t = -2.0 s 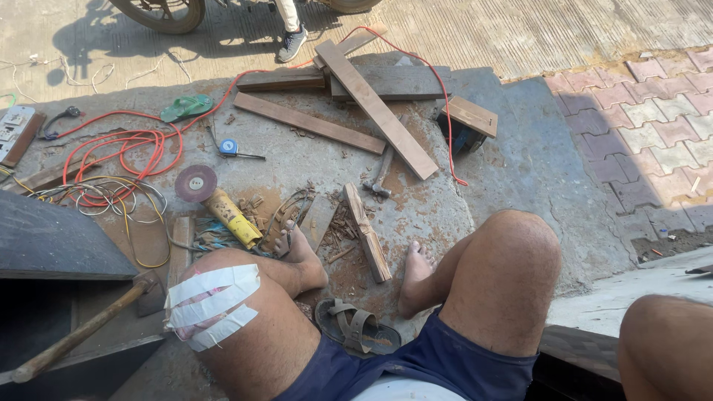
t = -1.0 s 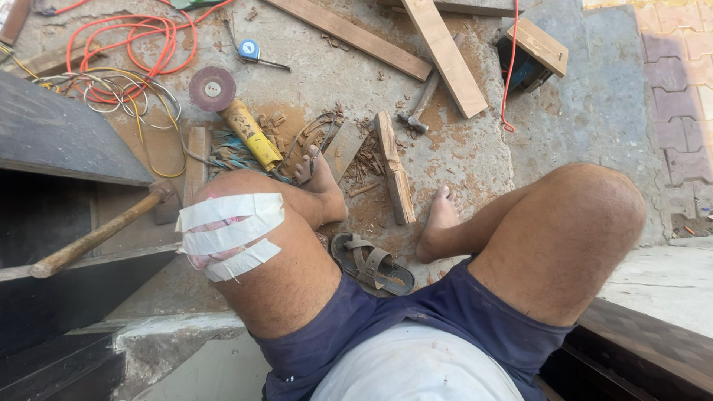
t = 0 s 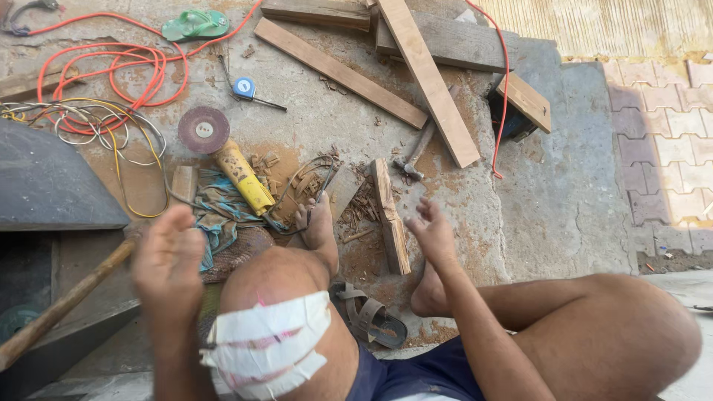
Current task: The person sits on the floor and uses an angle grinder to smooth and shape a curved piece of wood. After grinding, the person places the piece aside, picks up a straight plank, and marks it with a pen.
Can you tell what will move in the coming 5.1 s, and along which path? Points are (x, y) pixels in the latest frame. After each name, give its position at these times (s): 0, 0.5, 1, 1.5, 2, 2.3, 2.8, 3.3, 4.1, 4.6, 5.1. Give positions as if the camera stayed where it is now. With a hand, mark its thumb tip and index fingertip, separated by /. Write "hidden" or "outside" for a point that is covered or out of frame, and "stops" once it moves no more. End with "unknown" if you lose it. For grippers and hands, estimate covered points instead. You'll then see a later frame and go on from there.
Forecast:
yellow angle grinder: (234, 165) (234, 165) (234, 165) (225, 148) (225, 143) (224, 148) (213, 150) (228, 138) (262, 117) (280, 91) (244, 97)
curved wooden piece: (390, 217) (375, 168) (381, 136) (379, 129) (373, 129) (368, 119) (349, 122) (350, 127) (333, 123) (342, 123) (342, 123)
left hand: (192, 229)/(181, 211) (271, 201)/(266, 194) (254, 191)/(240, 186) (253, 184)/(220, 178) (256, 173)/(221, 172) (254, 171)/(217, 173) (233, 174)/(223, 169) (246, 169)/(234, 162) (270, 152)/(274, 145) (295, 136)/(287, 114) (258, 119)/(252, 107)
right hand: (415, 218)/(431, 199) (385, 202)/(392, 189) (391, 172)/(390, 162) (389, 164)/(389, 155) (385, 165)/(384, 155) (381, 160)/(398, 137) (376, 152)/(366, 128) (373, 159)/(363, 136) (346, 144)/(357, 117) (271, 112)/(274, 106) (291, 125)/(279, 128)

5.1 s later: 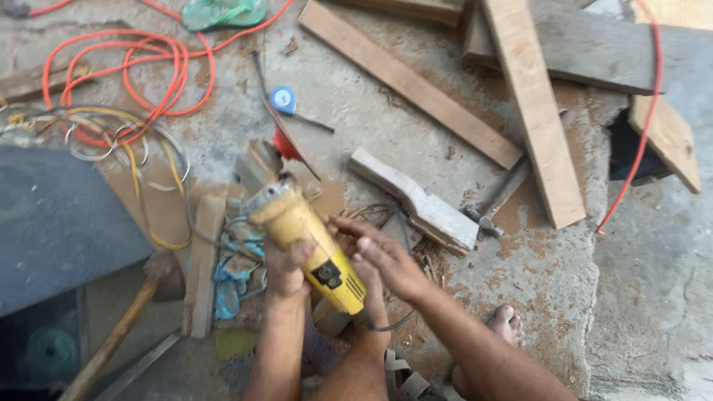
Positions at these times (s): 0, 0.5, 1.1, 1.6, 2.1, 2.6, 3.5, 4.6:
yellow angle grinder: (295, 227) (280, 210) (227, 215) (309, 222) (350, 250) (365, 242) stops
curved wooden piece: (413, 197) (413, 197) (413, 197) (408, 194) (432, 158) (427, 149) (424, 143) (423, 142)
left hand: (309, 247)/(303, 203) (275, 228)/(292, 189) (244, 226)/(231, 193) (327, 233)/(305, 200) (359, 267)/(363, 238) (375, 260)/(377, 228) (375, 262)/(376, 230) (374, 266)/(375, 230)
right hand: (352, 248)/(334, 224) (362, 279)/(334, 255) (416, 258)/(434, 216) (428, 254)/(438, 207) (441, 221)/(469, 178) (427, 224)/(464, 177) (425, 219)/(464, 173) (437, 213)/(469, 167)

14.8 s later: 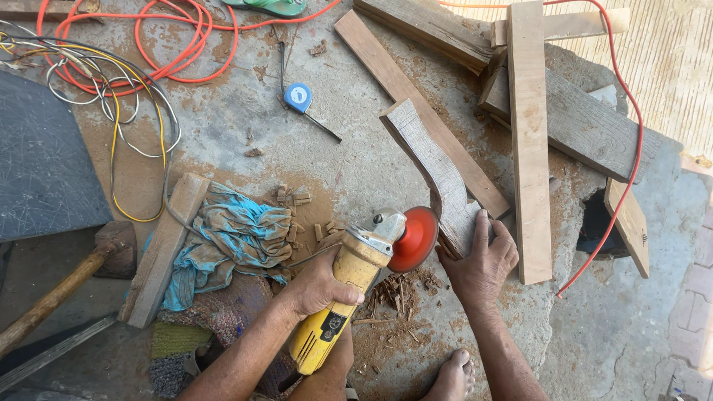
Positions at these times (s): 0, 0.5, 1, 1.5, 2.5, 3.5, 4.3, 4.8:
yellow angle grinder: (354, 271) (355, 264) (350, 259) (352, 265) (351, 255) (346, 260) (350, 249) (356, 247)
left hand: (357, 298)/(364, 253) (360, 290)/(364, 244) (357, 286)/(361, 243) (358, 294)/(361, 246) (356, 284)/(360, 241) (351, 287)/(356, 243) (357, 273)/(360, 240) (364, 273)/(368, 238)

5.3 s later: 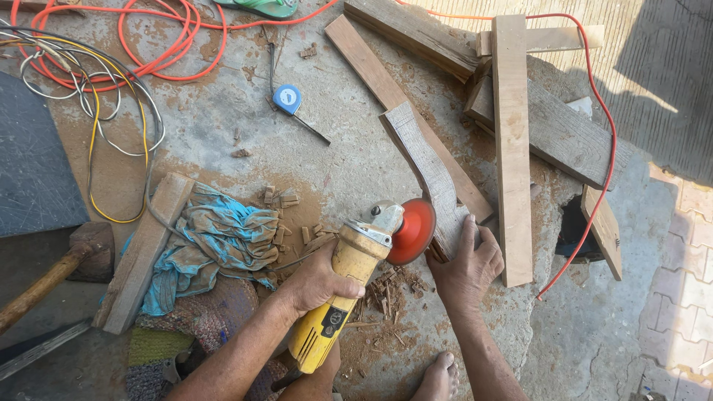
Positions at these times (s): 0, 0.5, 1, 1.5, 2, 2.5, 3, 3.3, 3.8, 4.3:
yellow angle grinder: (352, 263) (345, 253) (349, 260) (347, 268) (321, 258) (321, 241) (315, 227) (314, 225) (316, 235) (316, 231)
curved wooden piece: (432, 178) (431, 180) (427, 179) (436, 177) (423, 193) (393, 222) (389, 248) (388, 245) (367, 240) (368, 240)
left hand: (358, 293)/(363, 252) (355, 277)/(357, 245) (359, 283)/(359, 253) (354, 295)/(358, 255) (340, 277)/(323, 236) (340, 257)/(318, 221) (337, 243)/(311, 209) (335, 243)/(309, 207) (326, 255)/(310, 208) (324, 251)/(309, 206)
right hand: (427, 252)/(470, 216) (426, 256)/(470, 217) (419, 256)/(463, 219) (426, 251)/(470, 217) (415, 273)/(457, 226) (387, 295)/(418, 251) (416, 286)/(387, 287) (406, 287)/(387, 284) (378, 303)/(391, 267) (374, 300)/(389, 262)

